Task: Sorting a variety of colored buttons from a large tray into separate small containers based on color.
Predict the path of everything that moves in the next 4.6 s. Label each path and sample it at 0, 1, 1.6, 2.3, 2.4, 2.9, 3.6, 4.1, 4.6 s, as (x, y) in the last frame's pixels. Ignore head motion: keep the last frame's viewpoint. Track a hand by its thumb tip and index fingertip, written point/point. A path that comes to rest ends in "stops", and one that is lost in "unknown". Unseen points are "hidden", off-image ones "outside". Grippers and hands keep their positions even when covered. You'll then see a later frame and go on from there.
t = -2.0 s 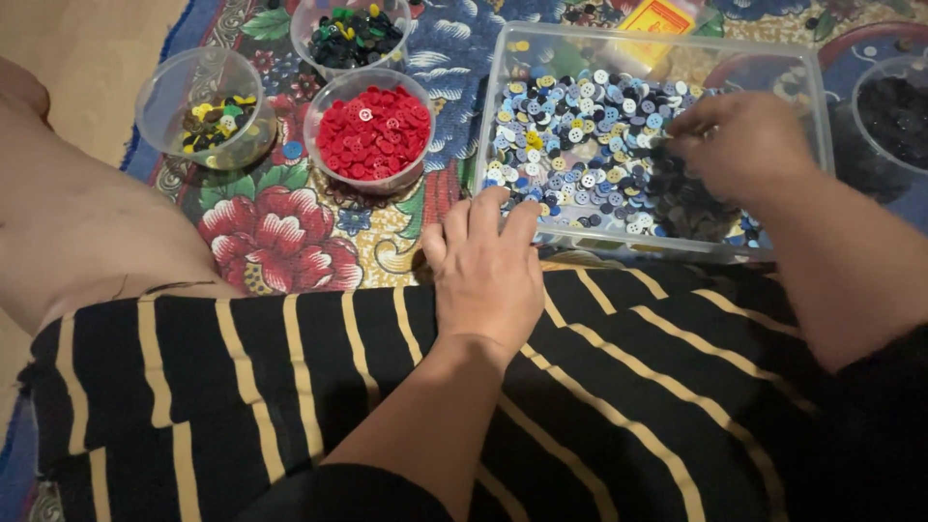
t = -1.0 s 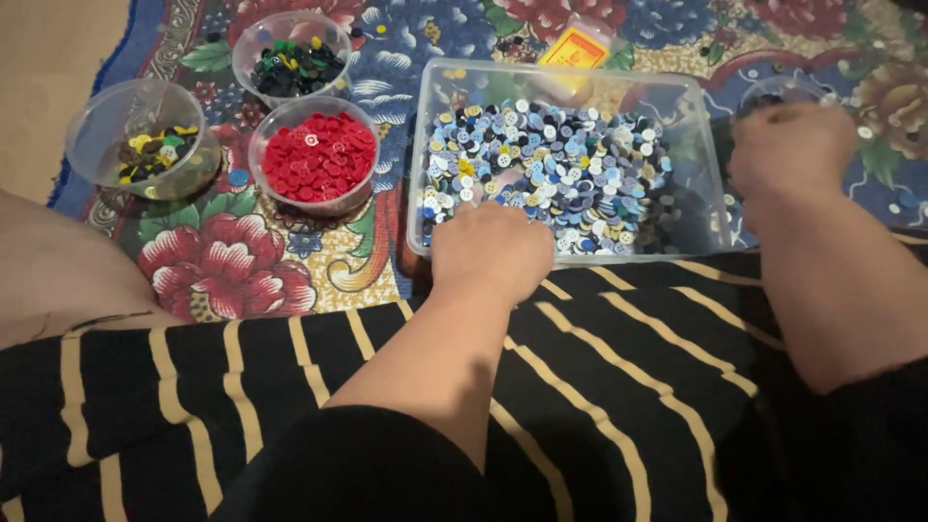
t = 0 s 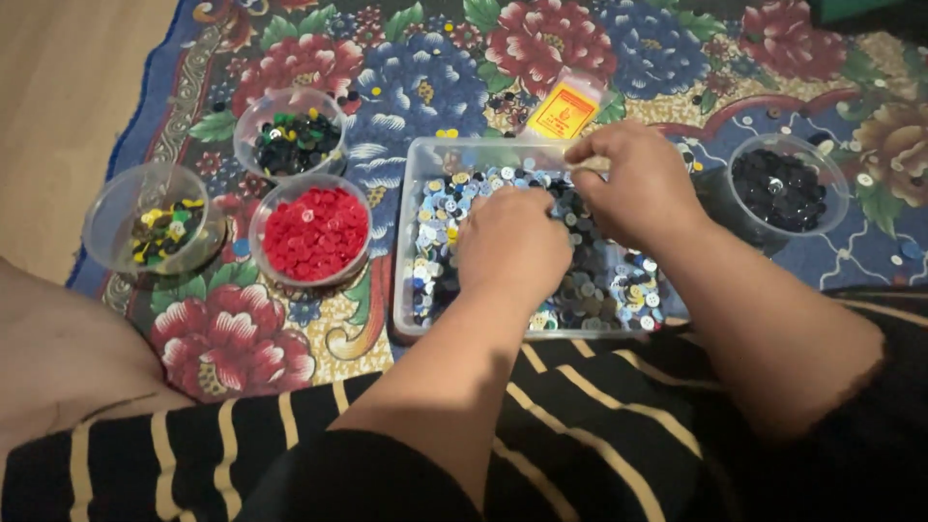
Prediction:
pack of zip bags with yellow label: (564, 110) (560, 112) (571, 130) (532, 238) (528, 246) (514, 252) (519, 254) (511, 238) (334, 276)
small clear zip bag: hidden hidden hidden hidden hidden hidden hidden (565, 189) (585, 203)
left hand: (551, 229)/(555, 218) (557, 156)/(556, 169) (554, 158)/(501, 177) (525, 260)/(519, 240) (524, 268)/(520, 252) (531, 262)/(511, 233) (517, 255)/(499, 231) (509, 239)/(490, 224) (338, 285)/(317, 284)
right hand: (580, 179)/(568, 164) (564, 132)/(579, 140) (576, 181)/(593, 197) (555, 234)/(569, 203) (545, 249)/(568, 227) (536, 240)/(545, 242) (552, 216)/(550, 221) (574, 183)/(582, 167) (599, 178)/(606, 175)

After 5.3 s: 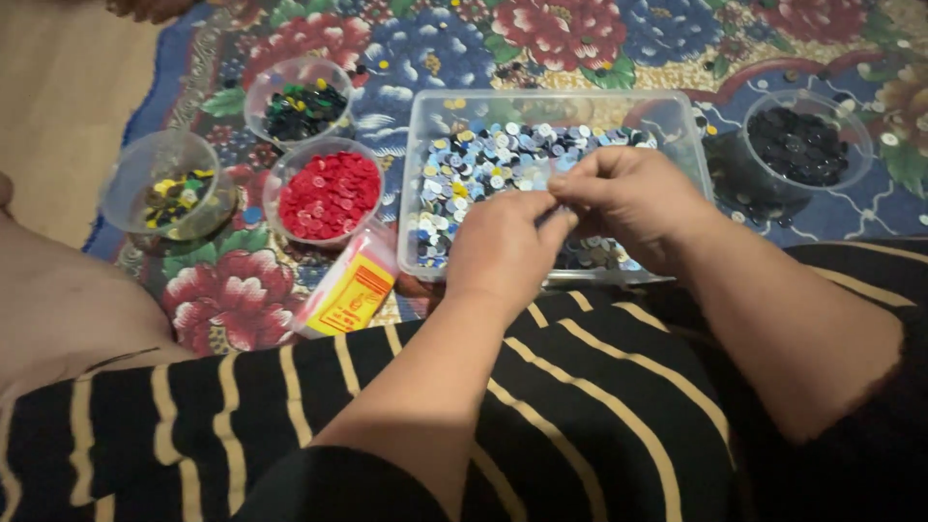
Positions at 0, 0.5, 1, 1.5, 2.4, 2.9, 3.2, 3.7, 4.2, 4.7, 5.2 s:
small clear zip bag: (551, 200) (545, 213) (532, 197) (528, 208) (536, 205) (530, 201) (493, 195) (500, 199) (510, 203) stops
left hand: (566, 222)/(556, 210) (539, 217)/(540, 218) (518, 210)/(520, 221) (519, 194)/(526, 219) (519, 227)/(530, 219) (540, 218)/(516, 153) (516, 204)/(482, 170) (521, 214)/(493, 177) (528, 218)/(500, 180) (523, 222)/(498, 177) (519, 224)/(498, 176)
right hand: (552, 182)/(567, 184) (540, 204)/(549, 216) (538, 200)/(549, 213) (534, 200)/(539, 218) (543, 213)/(545, 203) (548, 187)/(552, 177) (616, 167)/(615, 157) (593, 166)/(597, 164) (578, 185)/(577, 181) (585, 159)/(579, 166) (532, 180)/(535, 190)

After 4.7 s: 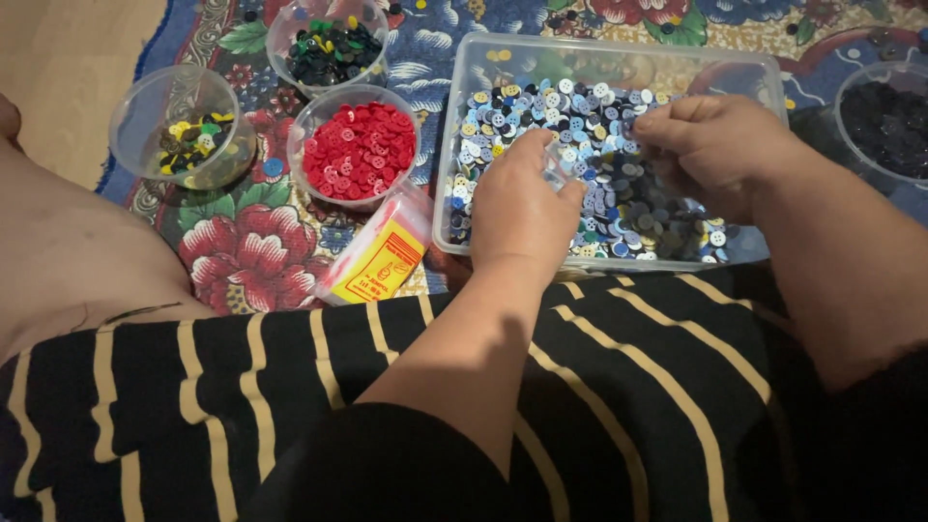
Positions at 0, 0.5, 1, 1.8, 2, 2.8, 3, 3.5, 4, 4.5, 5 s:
right hand: (645, 125)/(636, 133) (589, 144)/(591, 156) (603, 126)/(587, 114) (639, 162)/(612, 153) (622, 173)/(617, 169) (589, 140)/(593, 145) (577, 155)/(567, 155) (629, 135)/(602, 123) (609, 180)/(598, 166) (588, 155)/(580, 151) (627, 163)/(629, 152)

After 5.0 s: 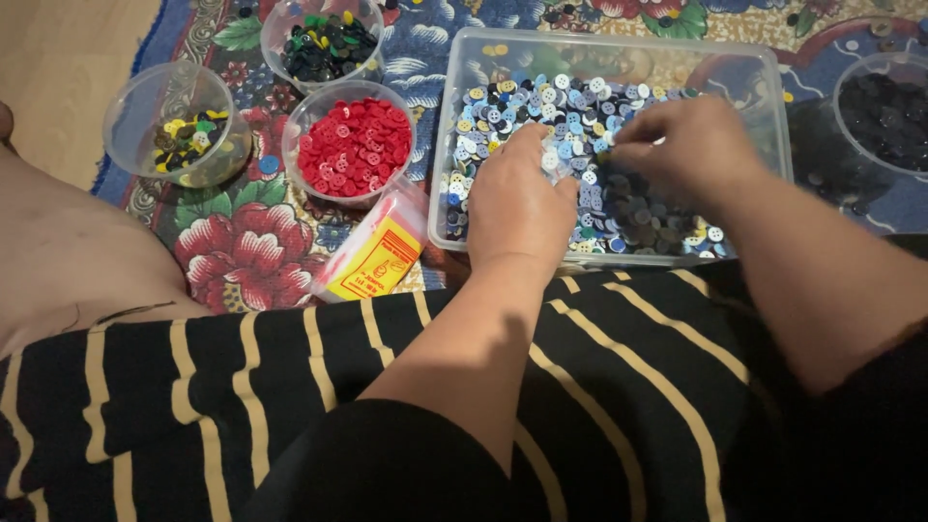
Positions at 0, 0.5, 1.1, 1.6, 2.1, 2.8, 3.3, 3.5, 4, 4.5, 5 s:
left hand: (565, 187)/(541, 134) (567, 183)/(540, 134) (563, 187)/(540, 135) (550, 179)/(530, 131) (554, 183)/(535, 133) (556, 179)/(534, 134) (554, 181)/(534, 136) (554, 188)/(535, 137) (550, 176)/(528, 129) (543, 182)/(526, 132) (546, 182)/(529, 134)
right hand: (623, 157)/(625, 145) (603, 150)/(614, 159) (612, 162)/(598, 139) (596, 159)/(599, 158) (580, 135)/(578, 122) (578, 185)/(574, 176) (580, 127)/(577, 138) (560, 158)/(556, 156) (566, 189)/(557, 186) (638, 157)/(631, 145) (585, 142)/(588, 152)

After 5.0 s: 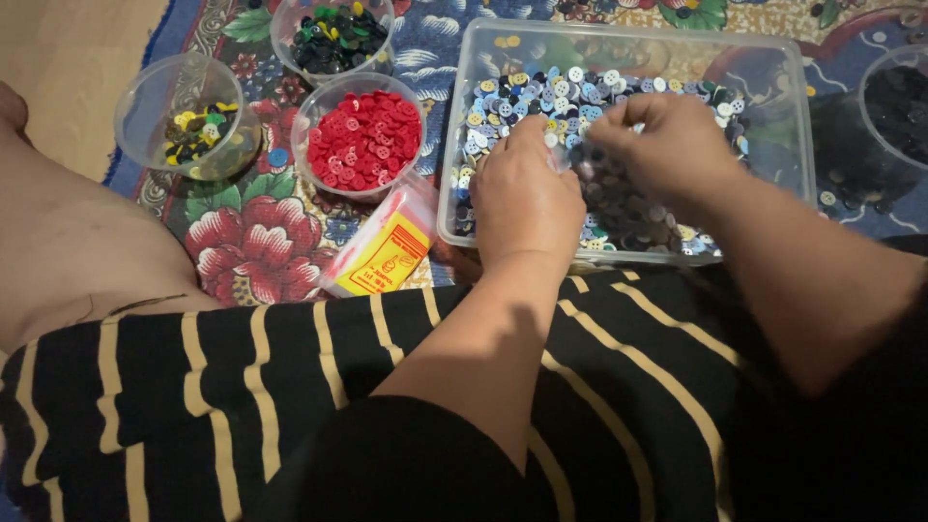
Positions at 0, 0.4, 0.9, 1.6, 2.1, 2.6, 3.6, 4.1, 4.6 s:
small clear zip bag: (561, 157) (561, 156) (563, 158) (560, 159) (560, 161) (560, 162) (559, 154) (577, 136) (597, 115)
left hand: (557, 175)/(540, 127) (560, 179)/(541, 126) (557, 180)/(547, 130) (565, 178)/(542, 130) (564, 177)/(542, 130) (555, 185)/(539, 128) (558, 175)/(537, 127) (558, 171)/(544, 133) (553, 167)/(561, 162)
right hand: (596, 135)/(600, 145) (602, 115)/(601, 118) (564, 133)/(574, 146) (582, 183)/(578, 171) (578, 186)/(589, 182) (569, 136)/(574, 141) (601, 115)/(600, 125) (555, 153)/(568, 171) (628, 76)/(623, 88)

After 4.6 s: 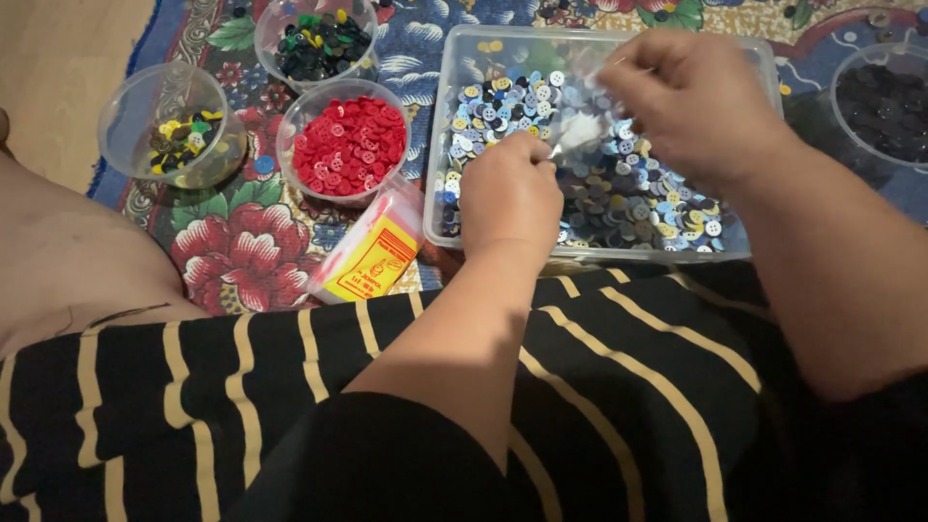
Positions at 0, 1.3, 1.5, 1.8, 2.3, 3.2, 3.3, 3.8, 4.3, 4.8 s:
small clear zip bag: (580, 116) (639, 118) (637, 119) (577, 128) (562, 140) (569, 133) (567, 143) hidden hidden hidden
left hand: (539, 167)/(547, 162) (539, 190)/(547, 165) (540, 185)/(548, 165) (589, 176)/(530, 111) (554, 152)/(553, 156) (577, 135)/(551, 131) (579, 141)/(552, 133) (504, 142)/(501, 148) (444, 125)/(440, 129) (533, 138)/(541, 113)
right hand: (609, 77)/(605, 88) (691, 115)/(685, 95) (684, 114)/(680, 97) (620, 128)/(614, 120) (583, 136)/(577, 139) (582, 124)/(588, 117) (573, 138)/(576, 134) (566, 143)/(574, 150) (603, 161)/(599, 143) (615, 125)/(615, 125)

